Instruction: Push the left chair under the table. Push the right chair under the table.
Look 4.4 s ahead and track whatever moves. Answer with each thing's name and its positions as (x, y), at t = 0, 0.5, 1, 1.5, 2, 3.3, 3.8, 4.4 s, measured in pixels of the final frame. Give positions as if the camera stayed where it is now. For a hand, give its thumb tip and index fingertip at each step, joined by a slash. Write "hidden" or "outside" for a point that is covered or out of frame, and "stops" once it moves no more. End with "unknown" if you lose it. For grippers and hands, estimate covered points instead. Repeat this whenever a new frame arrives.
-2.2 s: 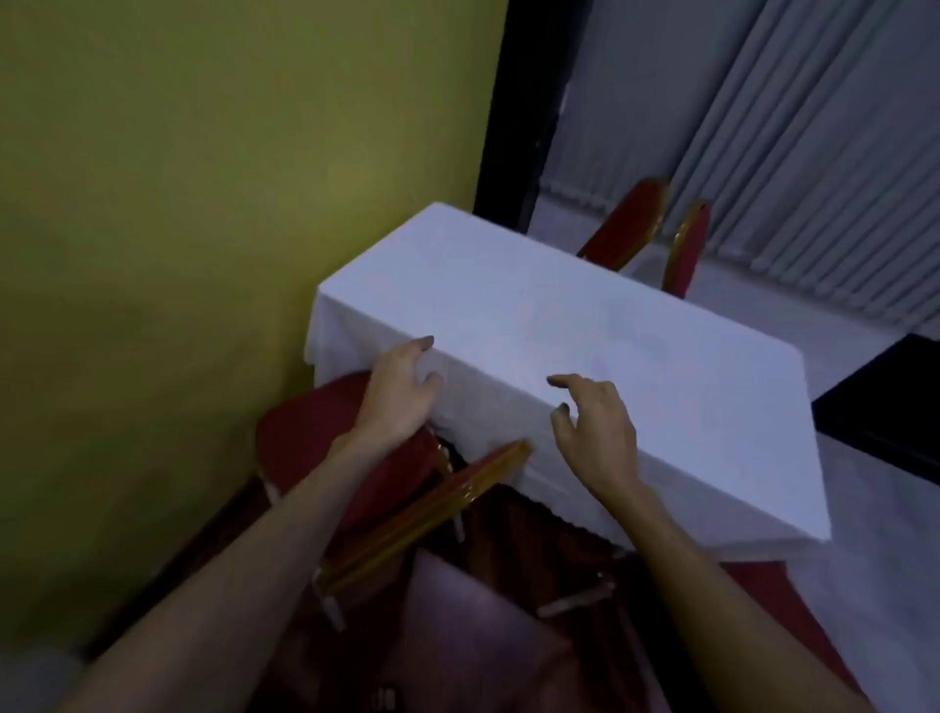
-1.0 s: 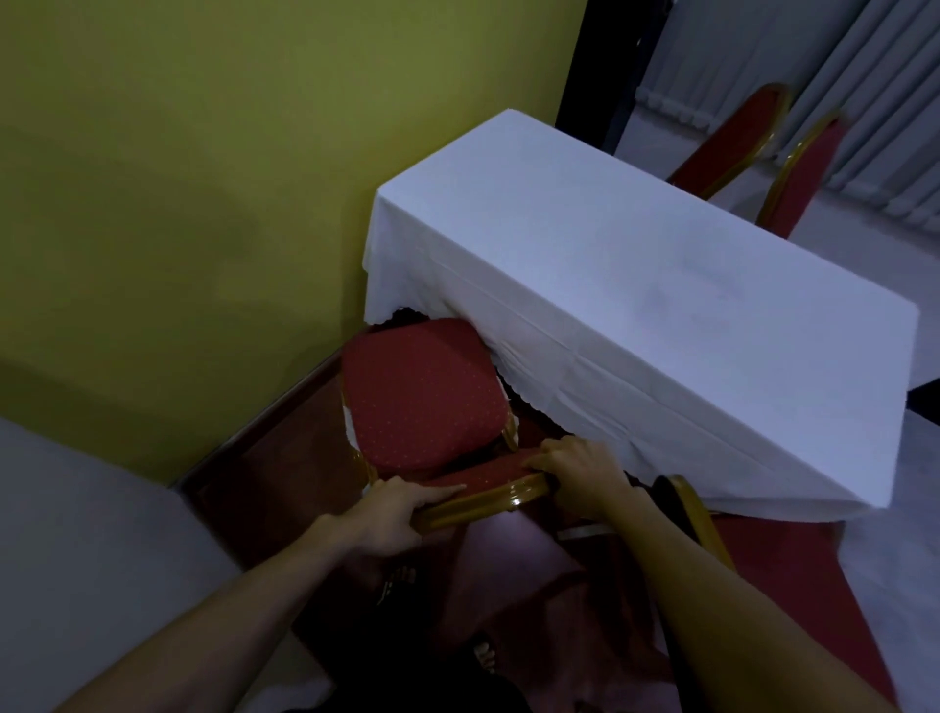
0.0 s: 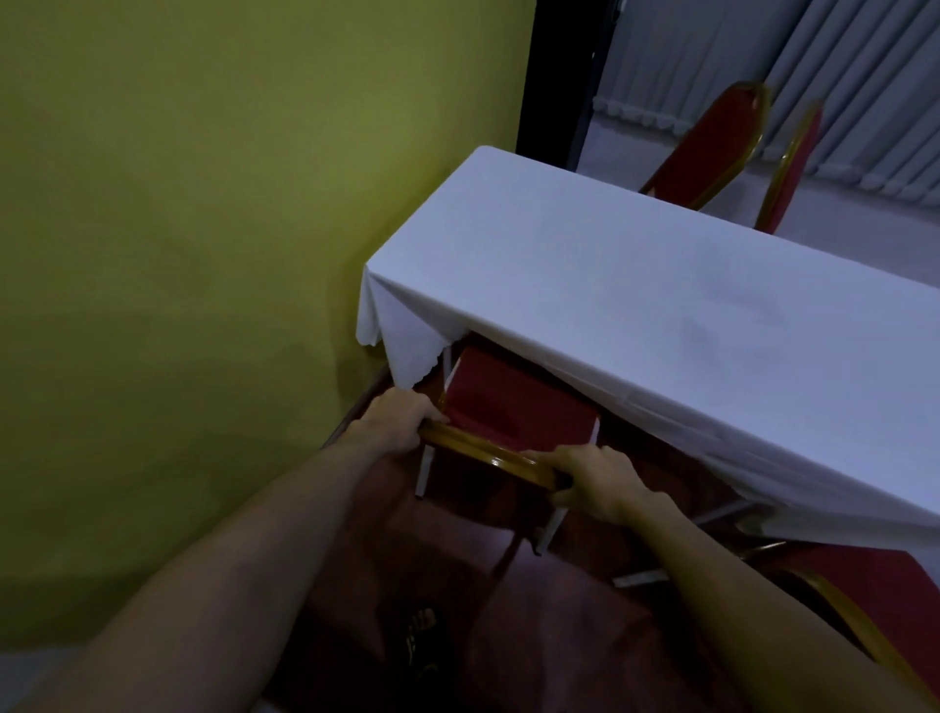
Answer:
red padded chair with gold frame: (504, 437) (458, 402) (450, 403) (463, 406) (459, 409) (476, 419) stops
red padded chair with gold frame: (852, 610) (852, 610) (852, 610) (852, 610) (852, 610) (852, 610) (852, 610) (792, 667)
left hand: (413, 430)/(452, 415) (368, 378)/(405, 371) (359, 364)/(391, 358) (371, 375)/(404, 366) (361, 369)/(387, 368) (888, 584)/(918, 543) (883, 585)/(912, 555) outside
right hand: (552, 492)/(519, 444) (487, 443)/(461, 399) (462, 437)/(443, 390) (489, 440)/(463, 397) (473, 444)/(466, 400) outside outside outside

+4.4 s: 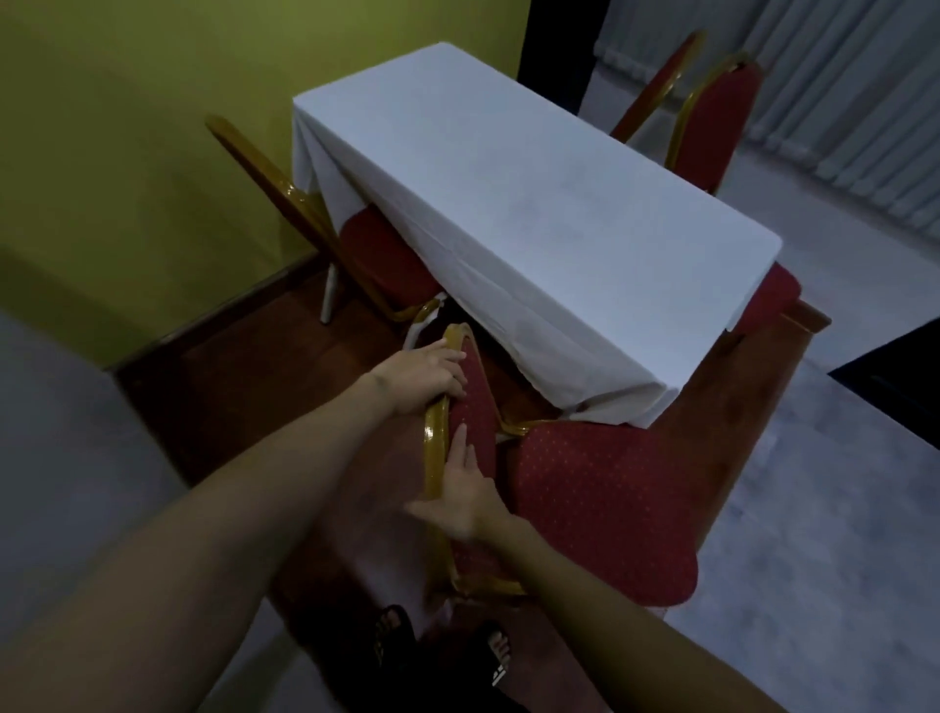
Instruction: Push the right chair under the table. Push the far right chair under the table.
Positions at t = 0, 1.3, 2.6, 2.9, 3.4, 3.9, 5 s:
red padded chair with gold frame: (529, 497) (418, 493) (447, 330) (452, 324) (456, 329) (459, 327) (487, 271)
left hand: (442, 386)/(472, 386) (268, 549)/(295, 500) (378, 283)/(401, 272) (382, 273)/(405, 264) (383, 271)/(406, 263) (386, 261)/(405, 270) (820, 276)/(798, 257)
right hand: (397, 502)/(465, 425) (390, 622)/(348, 532) (448, 347)/(429, 296) (450, 341)/(430, 289) (454, 342)/(433, 292) (457, 343)/(434, 292) (911, 313)/(938, 290)

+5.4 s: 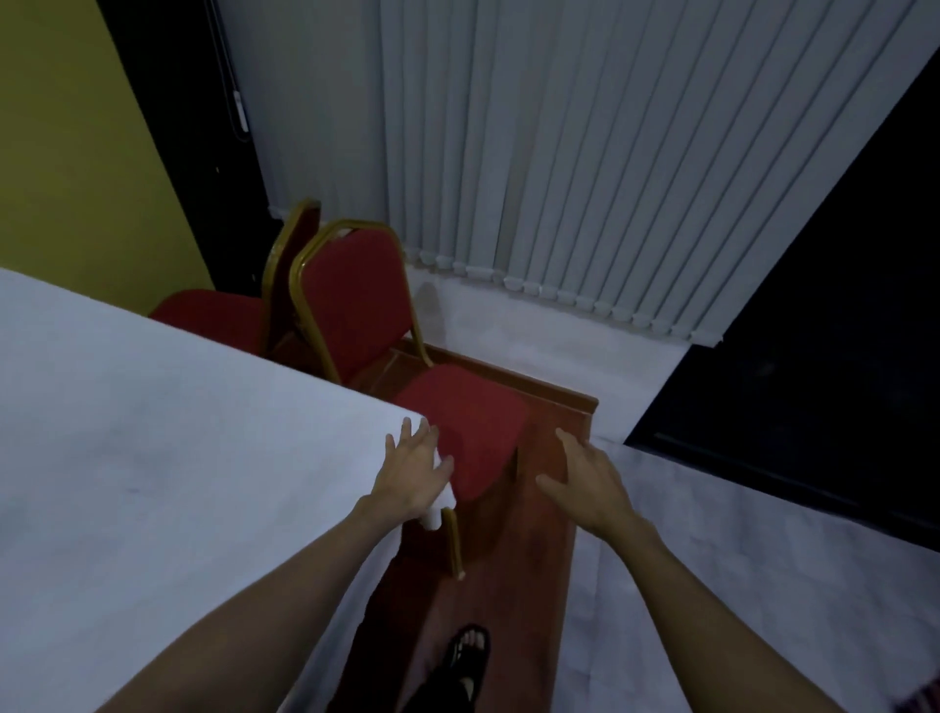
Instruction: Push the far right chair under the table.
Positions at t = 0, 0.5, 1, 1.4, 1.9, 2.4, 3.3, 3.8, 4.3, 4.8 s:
red padded chair with gold frame: (257, 306) (257, 306) (257, 306) (257, 306) (257, 306) (257, 306) (263, 262) (289, 252) (270, 266) (241, 262)
left hand: (449, 453)/(434, 422) (530, 323)/(520, 307) (528, 254)/(510, 244) (494, 216)/(476, 209) (434, 199)/(414, 192) (352, 197)/(326, 189) (293, 239)/(289, 245) (328, 224)/(323, 230) (310, 215)/(302, 225) (272, 212)/(265, 219)
right hand: (539, 474)/(559, 434) (601, 315)/(610, 291) (578, 240)/(572, 223) (533, 200)/(521, 185) (452, 176)/(433, 164) (357, 175)/(332, 161) (312, 218)/(292, 231) (323, 201)/(315, 216) (267, 199)/(268, 216) (223, 195)/(224, 212)

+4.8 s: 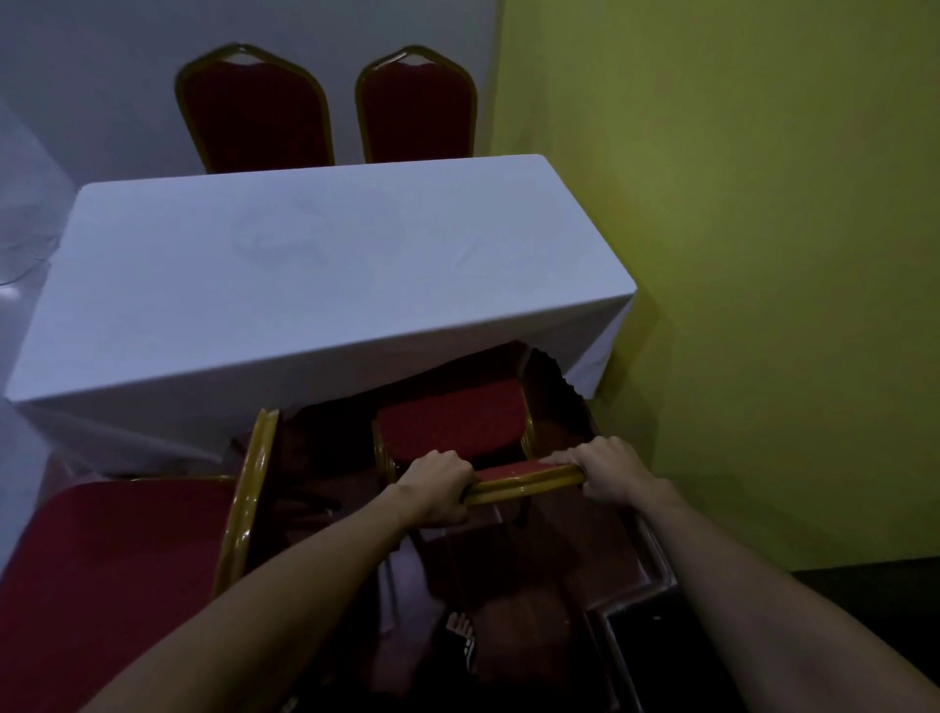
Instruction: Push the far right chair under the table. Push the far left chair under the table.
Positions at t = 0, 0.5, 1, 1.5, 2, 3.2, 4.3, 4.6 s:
red padded chair with gold frame: (477, 459) (500, 461) (512, 436) (518, 437) (510, 446) stops
red padded chair with gold frame: (184, 559) (184, 559) (184, 559) (184, 559) (184, 559) (197, 613) (314, 617) (309, 597)
left hand: (461, 511)/(465, 496) (504, 521)/(498, 510) (532, 479)/(533, 465) (574, 487)/(553, 476) (467, 427)/(445, 382) outside/(217, 655) outside outside
right hand: (583, 478)/(532, 453) (623, 489)/(571, 465) (646, 454)/(606, 428) (669, 450)/(632, 434) (575, 411)/(556, 373) (288, 550)/(250, 574) (445, 673)/(433, 668) outside

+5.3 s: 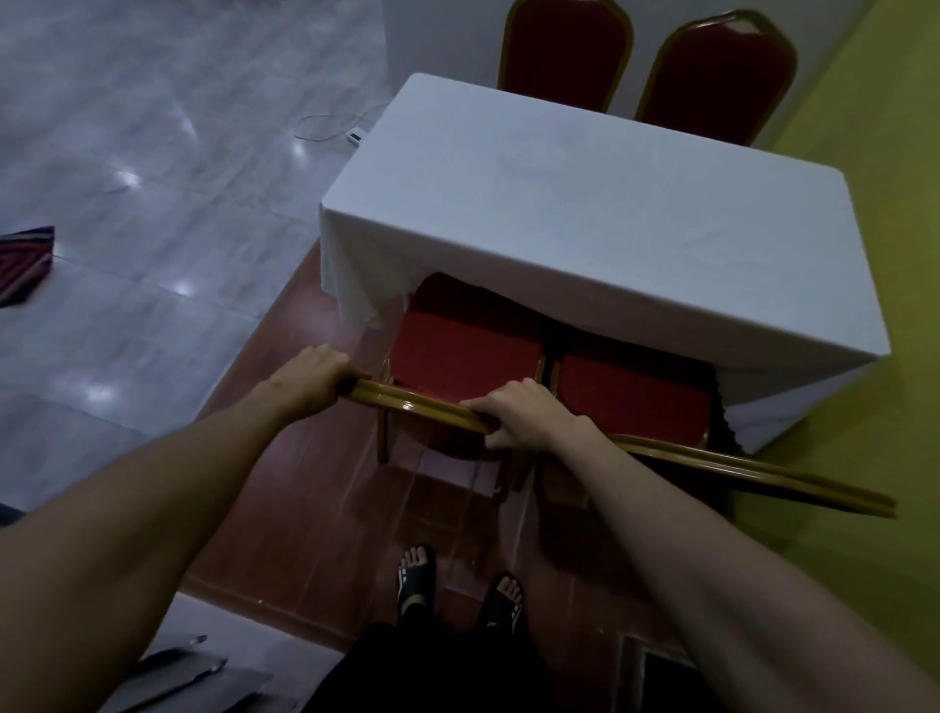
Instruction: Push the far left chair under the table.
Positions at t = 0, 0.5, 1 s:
red padded chair with gold frame: (448, 385) (448, 351) (441, 360)
left hand: (334, 380)/(360, 380) (350, 336)/(379, 340) (344, 351)/(373, 353)
right hand: (488, 434)/(458, 396) (489, 386)/(467, 353) (487, 403)/(464, 370)

